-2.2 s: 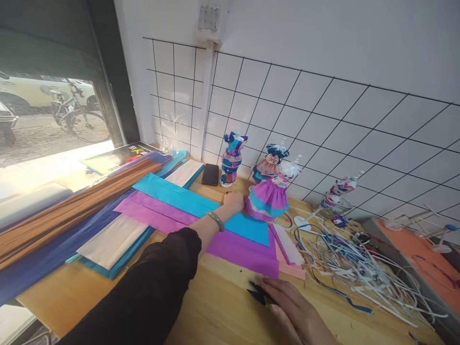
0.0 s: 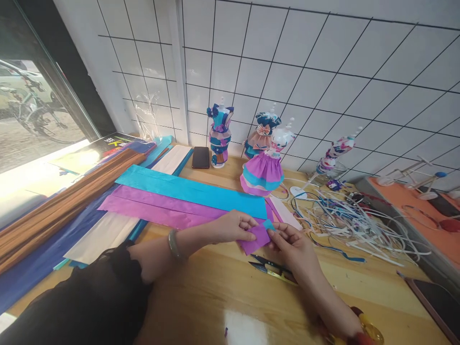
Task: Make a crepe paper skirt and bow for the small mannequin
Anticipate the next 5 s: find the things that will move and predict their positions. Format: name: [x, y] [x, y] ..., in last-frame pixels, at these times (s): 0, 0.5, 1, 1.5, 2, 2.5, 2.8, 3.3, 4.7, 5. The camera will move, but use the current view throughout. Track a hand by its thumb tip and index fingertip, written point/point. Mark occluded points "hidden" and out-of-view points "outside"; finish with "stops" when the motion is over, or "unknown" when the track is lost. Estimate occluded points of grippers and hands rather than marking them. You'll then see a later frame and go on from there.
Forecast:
small purple and blue crepe paper piece: [257, 238] [266, 232] [254, 242] [245, 209] [250, 226] [254, 229] [251, 222] [248, 214] [251, 227] [244, 227]
white crepe paper piece with purple edge: [284, 212] [284, 212] [284, 212] [282, 209] [283, 209] [305, 204] [289, 207] [275, 223] hidden [276, 238]
left hand: [259, 241]/[262, 232] [260, 240]/[259, 236] [261, 253]/[262, 234] [248, 206]/[233, 205] [253, 225]/[236, 222] [252, 232]/[241, 232] [257, 221]/[245, 222] [255, 212]/[251, 215] [256, 217]/[240, 219] [256, 214]/[248, 221]
right hand: [268, 231]/[267, 229] [280, 224]/[278, 223] [266, 241]/[261, 236] [286, 228]/[280, 225] [292, 225]/[289, 225] [322, 212]/[320, 213] [306, 216]/[302, 216] [292, 222]/[287, 219] unknown

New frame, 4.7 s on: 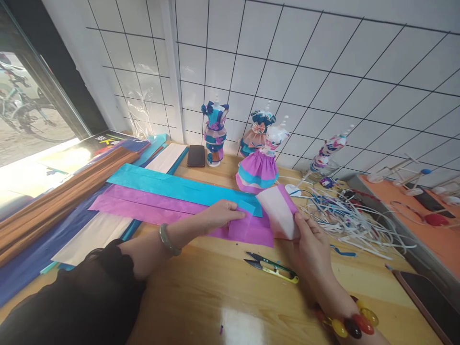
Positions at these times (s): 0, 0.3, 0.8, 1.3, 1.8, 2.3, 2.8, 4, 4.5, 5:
small purple and blue crepe paper piece: [247, 225] [239, 225] [237, 218] [246, 207] [248, 211] [244, 205] [244, 208] [244, 223] [242, 234] [253, 259]
white crepe paper piece with purple edge: hidden [270, 236] [256, 238] [256, 240] [254, 254] [267, 232] [282, 219] [272, 225] [269, 224] [261, 245]
left hand: [251, 215]/[235, 218] [251, 212]/[243, 219] [248, 210]/[240, 215] [249, 210]/[244, 212] [255, 221]/[251, 220] [249, 206]/[253, 208] [245, 207]/[245, 205] [258, 217]/[259, 219] [257, 222]/[259, 224] [257, 228]/[259, 228]

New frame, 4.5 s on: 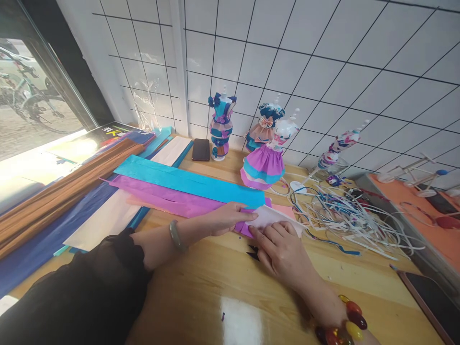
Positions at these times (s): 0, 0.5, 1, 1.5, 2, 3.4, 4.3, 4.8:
small purple and blue crepe paper piece: [246, 228] [256, 252] [251, 257] [252, 259] [250, 264] [247, 273] [247, 274] [255, 269]
white crepe paper piece with purple edge: [273, 218] [264, 239] [261, 244] [262, 248] [262, 250] [256, 257] [256, 259] [266, 251]
left hand: [262, 217]/[263, 219] [260, 223]/[262, 223] [261, 216]/[257, 224] [262, 225]/[260, 229] [259, 231]/[255, 232] [262, 240]/[256, 243] [265, 239]/[260, 245] [264, 242]/[266, 242]
right hand: [257, 245]/[249, 230] [271, 226]/[269, 213] [267, 227]/[265, 229] [265, 228]/[262, 230] [266, 225]/[270, 229] [258, 230]/[261, 234] [259, 231]/[257, 227] [269, 226]/[267, 228]

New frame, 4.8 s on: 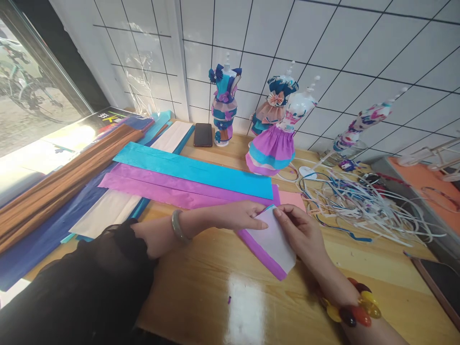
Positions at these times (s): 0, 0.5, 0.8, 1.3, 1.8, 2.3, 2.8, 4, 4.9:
small purple and blue crepe paper piece: [262, 256] [279, 251] [276, 249] [275, 245] [274, 244] [266, 254] [265, 182] [267, 190] [268, 196]
white crepe paper piece with purple edge: [272, 239] [282, 229] [280, 229] [280, 227] [281, 228] [273, 238] [258, 163] [259, 171] [263, 174]
yellow and black thread snips: [302, 259] [302, 259] [302, 259] [302, 259] [302, 259] [302, 259] [302, 259] [275, 212] [280, 225]
left hand: [271, 229]/[273, 229] [276, 238]/[276, 237] [270, 240]/[273, 237] [272, 235]/[267, 241] [270, 241]/[281, 225] [269, 229]/[257, 230] [247, 166]/[249, 165] [252, 175]/[253, 174] [257, 178]/[257, 175]
right hand: [276, 213]/[274, 215] [289, 204]/[287, 208] [287, 206]/[285, 208] [291, 204]/[288, 206] [292, 207]/[289, 208] [279, 216]/[274, 211] [270, 220]/[268, 219] [274, 211]/[263, 220] [276, 210]/[268, 221]

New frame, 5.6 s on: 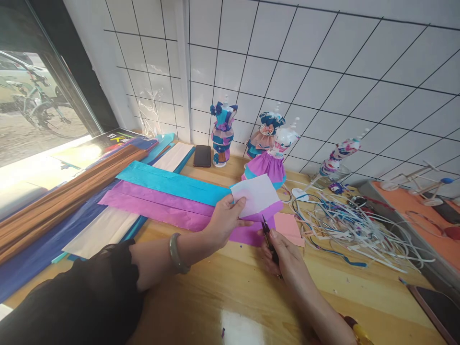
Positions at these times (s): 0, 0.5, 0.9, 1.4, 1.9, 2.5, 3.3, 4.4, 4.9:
small purple and blue crepe paper piece: [261, 216] [260, 218] [260, 219] [259, 219] [259, 218] [256, 219] [271, 222] [270, 223] [271, 225]
white crepe paper piece with purple edge: [255, 196] [256, 198] [256, 199] [255, 198] [254, 196] [255, 195] [267, 203] [263, 204] [265, 207]
left hand: [249, 199]/[249, 195] [250, 200]/[250, 196] [250, 200]/[251, 196] [250, 201]/[250, 196] [250, 202]/[251, 196] [251, 201]/[251, 195] [255, 207]/[255, 202] stops
right hand: [270, 231]/[264, 244] [268, 231]/[267, 247] [268, 230]/[266, 247] [267, 230]/[262, 242] [267, 231]/[264, 243] [267, 231]/[258, 240] [266, 230]/[264, 238] [268, 230]/[269, 251] [268, 229]/[270, 252]

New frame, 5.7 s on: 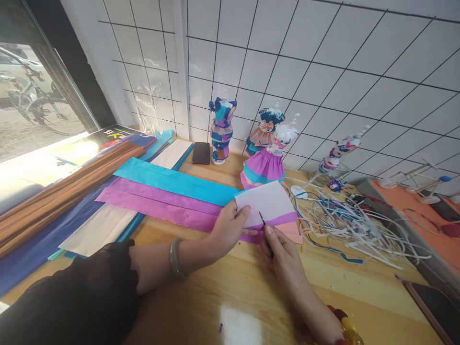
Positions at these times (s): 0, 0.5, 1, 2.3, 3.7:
small purple and blue crepe paper piece: [270, 222] [272, 228] [273, 230] [262, 238] [261, 245]
white crepe paper piece with purple edge: [264, 204] [267, 209] [269, 211] [272, 216] [275, 220]
left hand: [254, 207]/[254, 199] [256, 210]/[258, 202] [256, 212]/[258, 207] [259, 216]/[263, 211] [261, 223]/[264, 216]

